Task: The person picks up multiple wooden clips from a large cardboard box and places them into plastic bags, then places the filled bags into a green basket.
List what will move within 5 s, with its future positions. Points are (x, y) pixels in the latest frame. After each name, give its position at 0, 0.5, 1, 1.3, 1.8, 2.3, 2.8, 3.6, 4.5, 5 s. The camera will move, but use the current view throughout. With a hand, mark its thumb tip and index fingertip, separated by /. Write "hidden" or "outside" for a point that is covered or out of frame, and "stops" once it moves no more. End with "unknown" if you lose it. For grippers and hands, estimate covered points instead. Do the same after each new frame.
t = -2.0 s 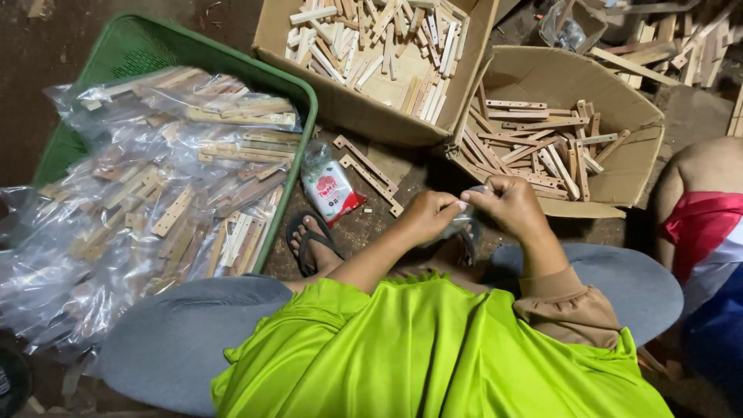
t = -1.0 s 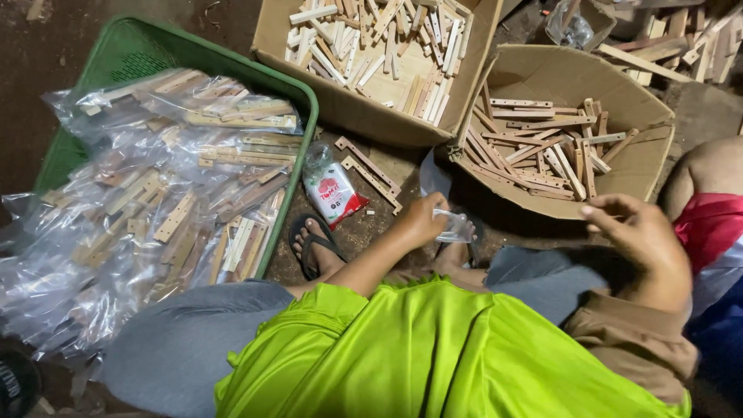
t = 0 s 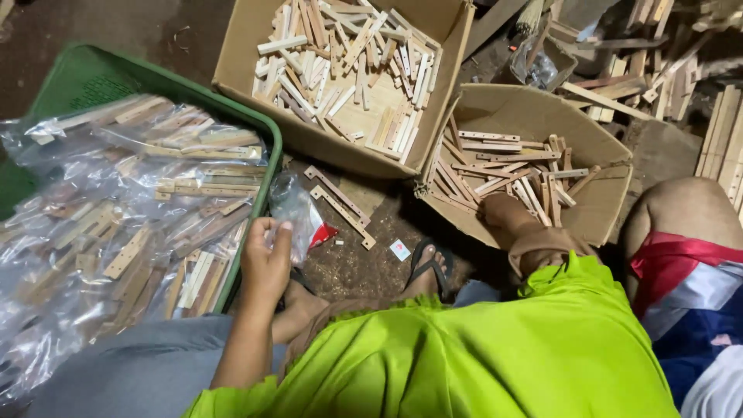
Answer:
clear plastic bag: (295, 216) (308, 203) (340, 208) (341, 209) (348, 219) (311, 214) (343, 200) (323, 193) (327, 201) (340, 215)
bunch of drilled wooden sticks: hidden hidden (495, 158) (362, 213) hidden hidden hidden hidden hidden hidden
bunch of short wooden sticks: hidden hidden hidden hidden hidden hidden (363, 119) (328, 198) hidden hidden
left hand: (287, 231)/(283, 230) (308, 207)/(316, 205) (331, 205)/(338, 204) (334, 206)/(341, 202) (349, 213)/(350, 205) (303, 197)/(307, 191) (341, 199)/(332, 185) (311, 189)/(315, 183) (335, 219)/(315, 189) (332, 214)/(328, 208)
right hand: (485, 216)/(485, 212) (496, 184)/(493, 188) (506, 164)/(499, 130) (383, 229)/(384, 211) (354, 241)/(348, 230) (338, 167)/(336, 161) (349, 90)/(369, 96) (332, 196)/(329, 184) (360, 238)/(360, 208) (374, 224)/(385, 201)

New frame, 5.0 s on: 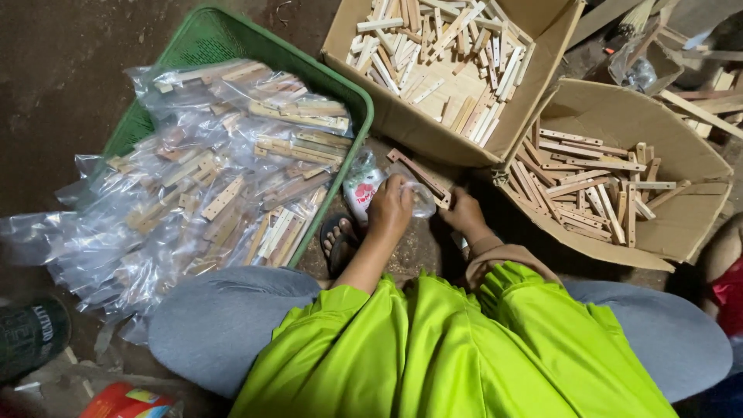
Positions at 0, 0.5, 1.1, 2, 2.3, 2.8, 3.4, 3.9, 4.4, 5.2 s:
clear plastic bag: (417, 195) (425, 194) (420, 197) (416, 188) (419, 192) (409, 194) (410, 193) (424, 212) (444, 199) (443, 192)
pale L-shaped wooden piece: (427, 189) (461, 200) (493, 217) (468, 207) (457, 209) (447, 184) (449, 211) hidden hidden hidden
reddish L-shaped wooden piece: (418, 173) (477, 174) (484, 192) (468, 184) (454, 193) hidden hidden hidden hidden hidden
left hand: (408, 193)/(406, 187) (408, 182)/(409, 175) (413, 183)/(414, 175) (417, 183)/(422, 178) (410, 178)/(417, 178) (404, 179)/(409, 179) (409, 185)/(408, 176) (424, 192)/(430, 187) (428, 208)/(433, 203) (428, 215)/(421, 160)
right hand: (438, 211)/(451, 191) (506, 189)/(510, 182) (548, 200)/(541, 189) (521, 187)/(521, 181) (499, 197)/(493, 189) (500, 191)/(499, 176) (488, 214)/(484, 202) (421, 212)/(410, 201) (448, 204)/(461, 215) (454, 230)/(457, 223)

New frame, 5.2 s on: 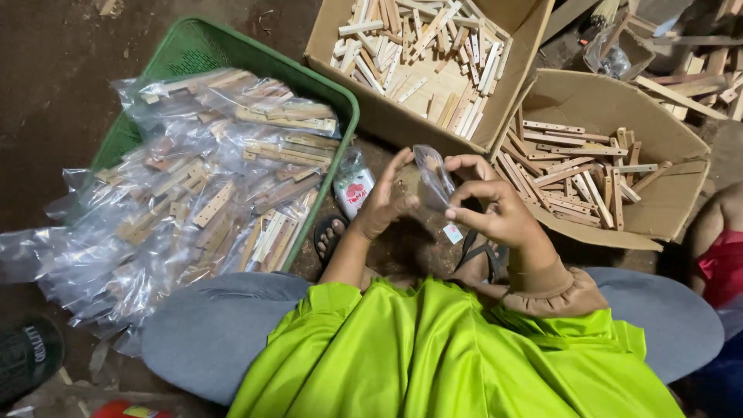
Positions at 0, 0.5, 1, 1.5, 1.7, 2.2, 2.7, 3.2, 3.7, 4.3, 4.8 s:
clear plastic bag: (433, 183) (479, 218) (465, 219) (467, 214) (466, 213) (409, 153) (306, 145) (274, 170) (285, 167) stops
pale L-shaped wooden piece: hidden (454, 226) (462, 219) (461, 220) (449, 206) (422, 174) (321, 153) (286, 174) stops
bunch of drilled wooden sticks: hidden (470, 257) (446, 249) (448, 211) (449, 196) (451, 158) (335, 137) (294, 153) stops
bunch of short wooden sticks: hidden (461, 269) hidden hidden hidden (459, 173) (342, 148) hidden hidden hidden hidden
red and clear printed wrapper: (354, 188) (354, 188) (354, 188) (354, 188) (354, 188) (354, 188) (354, 188) (354, 188) (358, 178) (364, 188) (423, 194)
stack of clear plastic bags: (355, 193) (355, 193) (355, 193) (355, 193) (355, 193) (355, 193) (355, 193) (355, 193) (361, 182) (365, 193) (425, 199)
left hand: (418, 202)/(408, 150) (471, 238)/(470, 232) (457, 235)/(456, 220) (469, 248)/(466, 213) (463, 222)/(455, 233) (358, 136)/(373, 128) (248, 137)/(253, 128) (199, 192)/(192, 191) (381, 192)/(359, 173) (363, 177)/(361, 177) (418, 190)/(411, 177)
right hand: (444, 215)/(447, 208) (531, 157)/(544, 164) (493, 198)/(495, 193) (474, 206)/(486, 209) (474, 207)/(476, 205) (466, 160)/(462, 160) (454, 186)/(456, 181) (453, 190)/(453, 187) (448, 201)/(448, 199) (428, 210)/(431, 207) (443, 182)/(443, 175)

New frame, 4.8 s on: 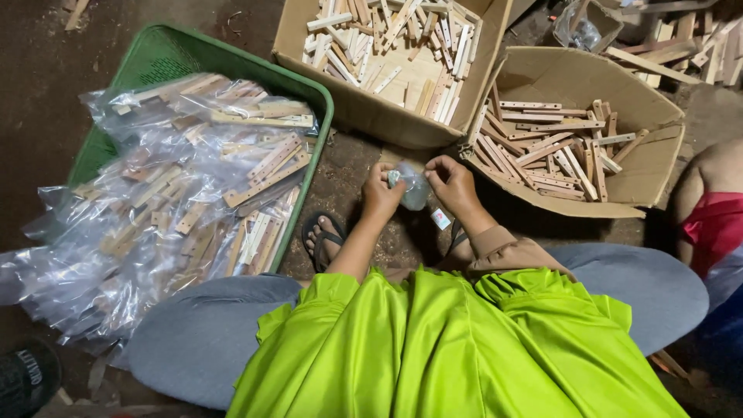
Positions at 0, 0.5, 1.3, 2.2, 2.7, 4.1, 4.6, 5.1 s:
red and clear printed wrapper: (407, 186) (395, 182) (419, 189) (401, 189) (363, 173) (334, 187) stops
stack of clear plastic bags: (410, 190) (394, 184) (411, 188) (401, 189) (478, 133) (390, 186) (392, 187) (387, 185)
clear plastic bag: hidden hidden hidden hidden hidden hidden (420, 160) (395, 164)
left hand: (402, 182)/(393, 170) (410, 179)/(407, 170) (388, 177)/(372, 161) (356, 179)/(359, 176) (324, 196)/(307, 194) (378, 167)/(382, 179) (384, 162)/(370, 144) (372, 159)/(374, 158)
right hand: (425, 172)/(424, 164) (408, 194)/(406, 190) (419, 195)/(431, 168) (420, 185)/(423, 184) (495, 151)/(494, 123) (386, 194)/(387, 192) (406, 165)/(409, 161) (419, 162)/(416, 161)

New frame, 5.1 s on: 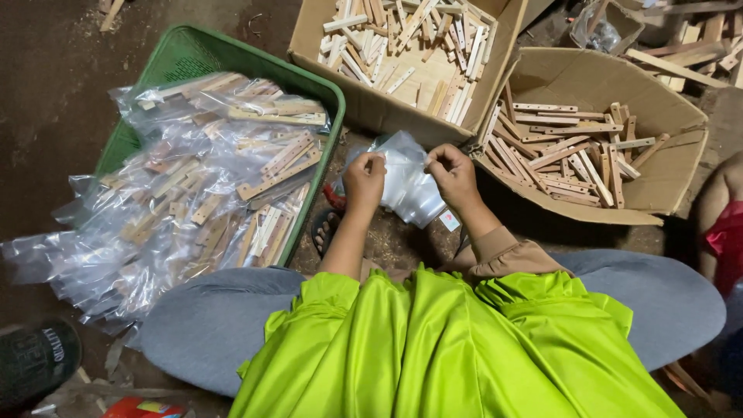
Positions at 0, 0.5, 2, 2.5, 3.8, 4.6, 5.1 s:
clear plastic bag: (403, 163) (411, 162) outside (367, 73) (353, 92) (332, 86) (344, 100)
bunch of drilled wooden sticks: hidden hidden hidden (491, 132) (370, 68) hidden hidden
left hand: (380, 157)/(383, 157) (404, 155)/(408, 154) outside (352, 58)/(353, 57) (350, 63)/(354, 79) (329, 50)/(339, 67) (333, 86)/(339, 85)
right hand: (426, 162)/(424, 160) (436, 161)/(432, 154) (493, 113)/(498, 105) (505, 111)/(510, 117) (364, 67)/(377, 56) (432, 81)/(436, 72) (413, 95)/(423, 89)

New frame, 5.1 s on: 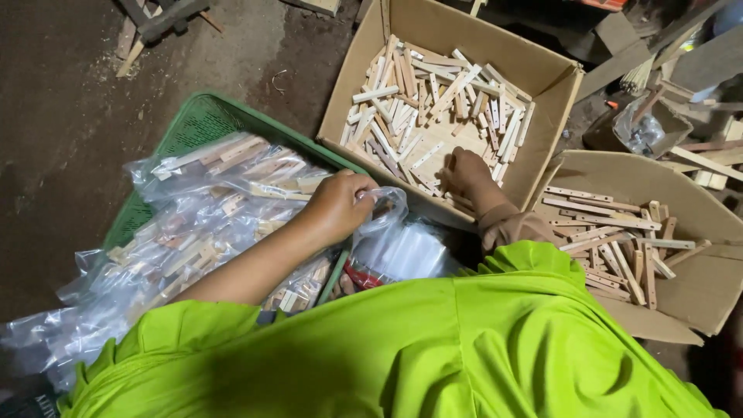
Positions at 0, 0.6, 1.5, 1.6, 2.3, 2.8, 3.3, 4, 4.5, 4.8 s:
clear plastic bag: (381, 211) (372, 200) (366, 234) (367, 236) (272, 208) (277, 219) (276, 231) (294, 234) stops
bunch of short wooden sticks: (453, 180) (436, 171) hidden hidden hidden (307, 215) (300, 224) (312, 228) stops
left hand: (371, 198)/(377, 193) (363, 172)/(372, 174) (393, 220)/(397, 212) (389, 272)/(388, 242) (235, 231)/(226, 231) (227, 228)/(223, 231) (206, 245)/(206, 238) (283, 270)/(285, 236) (242, 258)/(225, 228) (263, 221)/(250, 190)
right hand: (442, 173)/(453, 167) (460, 173)/(477, 155) (383, 236)/(383, 227) (389, 239)/(383, 230) (400, 211)/(400, 205) (330, 225)/(325, 220) (333, 233)/(340, 235) (361, 289)/(353, 262) (408, 255)/(409, 251) (428, 258)/(424, 245)

